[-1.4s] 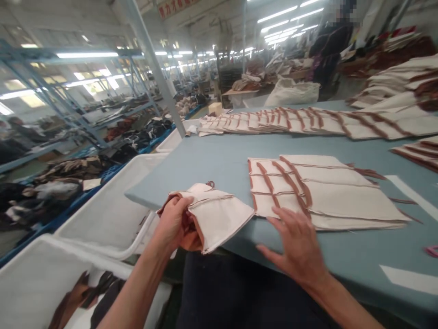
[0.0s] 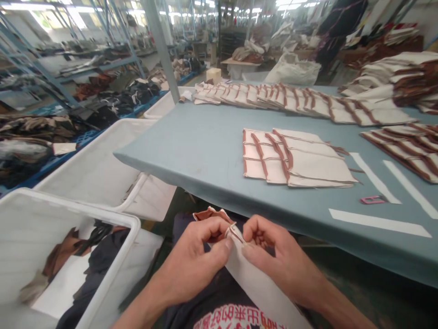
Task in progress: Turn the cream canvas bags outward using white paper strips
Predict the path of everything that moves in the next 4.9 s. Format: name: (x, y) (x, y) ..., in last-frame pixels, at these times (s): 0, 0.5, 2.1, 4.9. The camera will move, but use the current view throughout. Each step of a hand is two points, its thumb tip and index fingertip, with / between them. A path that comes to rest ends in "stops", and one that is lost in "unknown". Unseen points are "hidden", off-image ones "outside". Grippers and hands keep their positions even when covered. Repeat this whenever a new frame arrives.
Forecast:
cream canvas bag with brown lining: (245, 270) (244, 264) (228, 256) (272, 232)
white paper strip: (380, 222) (380, 222) (380, 222) (339, 203)
left hand: (233, 241)/(234, 253) (231, 240)/(234, 257) (225, 232)/(220, 258) (275, 215)/(259, 207)
right hand: (240, 247)/(249, 251) (232, 239)/(247, 252) (231, 242)/(242, 257) (341, 201)/(332, 219)

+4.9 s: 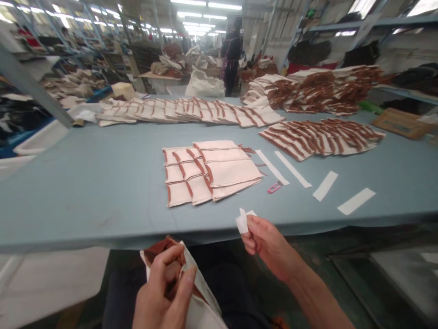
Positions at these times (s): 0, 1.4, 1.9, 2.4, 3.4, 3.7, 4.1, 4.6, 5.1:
cream canvas bag with brown lining: (194, 288) outside outside outside outside outside outside outside outside
white paper strip: (244, 221) hidden outside hidden outside outside outside outside outside
left hand: (191, 264)/(182, 253) outside outside outside outside outside outside outside outside
right hand: (245, 218)/(247, 235) (137, 283)/(143, 290) (170, 297)/(175, 300) outside outside outside outside (158, 312)/(165, 316) outside

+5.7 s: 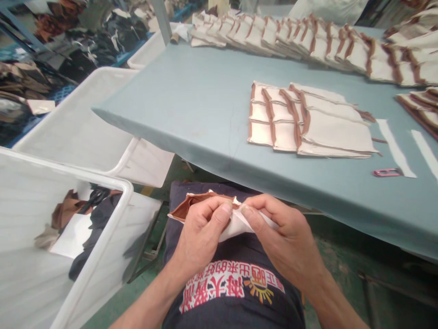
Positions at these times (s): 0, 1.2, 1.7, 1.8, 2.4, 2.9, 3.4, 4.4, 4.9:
cream canvas bag with brown lining: (229, 224) (216, 206) (221, 210) (227, 217) (233, 241) (233, 241) (241, 276) (234, 256) (228, 262)
white paper strip: (248, 219) (240, 216) (250, 220) (254, 242) (247, 256) (245, 255) (266, 291) (263, 286) (251, 296)
left hand: (233, 203)/(239, 220) (234, 214)/(237, 221) (227, 220)/(234, 227) (229, 225)/(236, 231) (225, 217)/(226, 229) (225, 214)/(224, 220) (229, 231)/(245, 243) (229, 228)/(240, 235) (229, 249)/(216, 259)
right hand: (245, 208)/(242, 222) (243, 209)/(236, 213) (235, 213)/(241, 221) (231, 219)/(246, 227) (231, 214)/(234, 232) (236, 206)/(244, 228) (238, 243)/(245, 223) (256, 232)/(260, 249) (251, 236)/(261, 261)

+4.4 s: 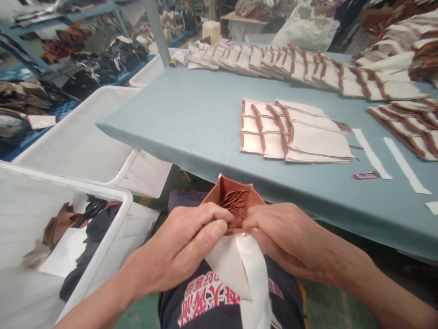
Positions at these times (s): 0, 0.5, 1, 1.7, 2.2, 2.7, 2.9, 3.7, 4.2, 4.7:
cream canvas bag with brown lining: (229, 251) (224, 258) (234, 235) (243, 249) (241, 248) (238, 248) (237, 250) (232, 252) (231, 257) (230, 256)
white paper strip: (255, 276) (245, 286) (258, 300) (179, 269) hidden hidden hidden hidden hidden hidden
left hand: (224, 225)/(234, 232) (224, 242)/(214, 256) (240, 272)/(220, 299) (215, 224)/(215, 198) (238, 214)/(234, 226) (243, 213)/(234, 222) (253, 223)/(234, 223) (235, 212)/(235, 224) (233, 223)/(228, 235) (221, 214)/(220, 219)
right hand: (248, 229)/(253, 246) (244, 233)/(255, 257) (266, 277)/(252, 258) (256, 216)/(261, 231) (253, 215)/(263, 224) (242, 212)/(256, 215) (245, 211)/(255, 217) (247, 207)/(248, 219) (252, 210)/(251, 221) (242, 210)/(243, 218)

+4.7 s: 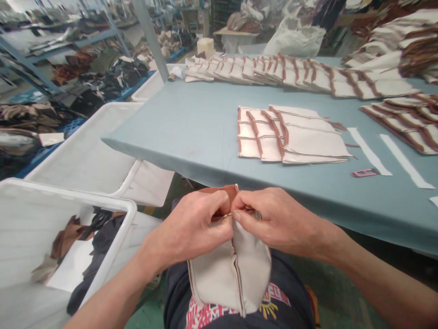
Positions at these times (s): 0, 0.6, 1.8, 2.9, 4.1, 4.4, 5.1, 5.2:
cream canvas bag with brown lining: (229, 260) (229, 256) (227, 260) (241, 251) (253, 252) stops
left hand: (220, 219)/(218, 224) (225, 213)/(224, 221) (222, 228)/(225, 229) (230, 232)/(216, 244) (243, 216)/(239, 220) (239, 214)/(234, 224) (248, 221)/(238, 225) (253, 228)/(234, 225)
right hand: (239, 214)/(241, 222) (236, 219)/(250, 223) (244, 225)/(238, 235) (255, 223)/(254, 225) (255, 213)/(261, 215) (245, 211)/(244, 209) (248, 219)/(254, 224) (248, 219)/(255, 223)

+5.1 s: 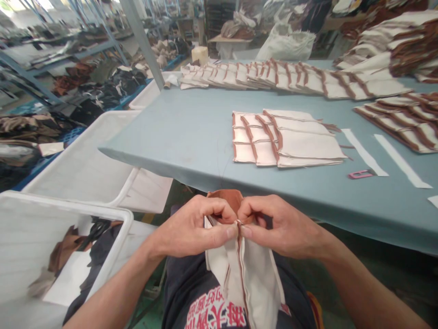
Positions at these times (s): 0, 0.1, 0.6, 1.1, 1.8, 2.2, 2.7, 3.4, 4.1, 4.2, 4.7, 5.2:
cream canvas bag with brown lining: (243, 265) (243, 265) (241, 264) (229, 272) (225, 269) (232, 264) (236, 259) (243, 247) (243, 265) (245, 262) (241, 253) (241, 256)
left hand: (240, 232)/(230, 236) (245, 239)/(227, 236) (223, 230)/(224, 240) (210, 230)/(209, 239) (206, 230)/(213, 238) (208, 230)/(220, 231) (230, 227)/(212, 240) (240, 243)/(205, 256) (222, 241)/(225, 234) (233, 238)/(229, 241) (236, 228)/(232, 240) (238, 229)/(232, 243)
right hand: (241, 229)/(248, 233) (242, 229)/(249, 233) (237, 224)/(237, 225) (233, 234)/(232, 242) (231, 235)/(234, 237) (234, 232)/(237, 235) (240, 226)/(238, 236) (241, 230)/(251, 221) (246, 237)/(254, 245) (243, 233)/(254, 242) (246, 241)/(253, 233) (239, 241)/(252, 236)

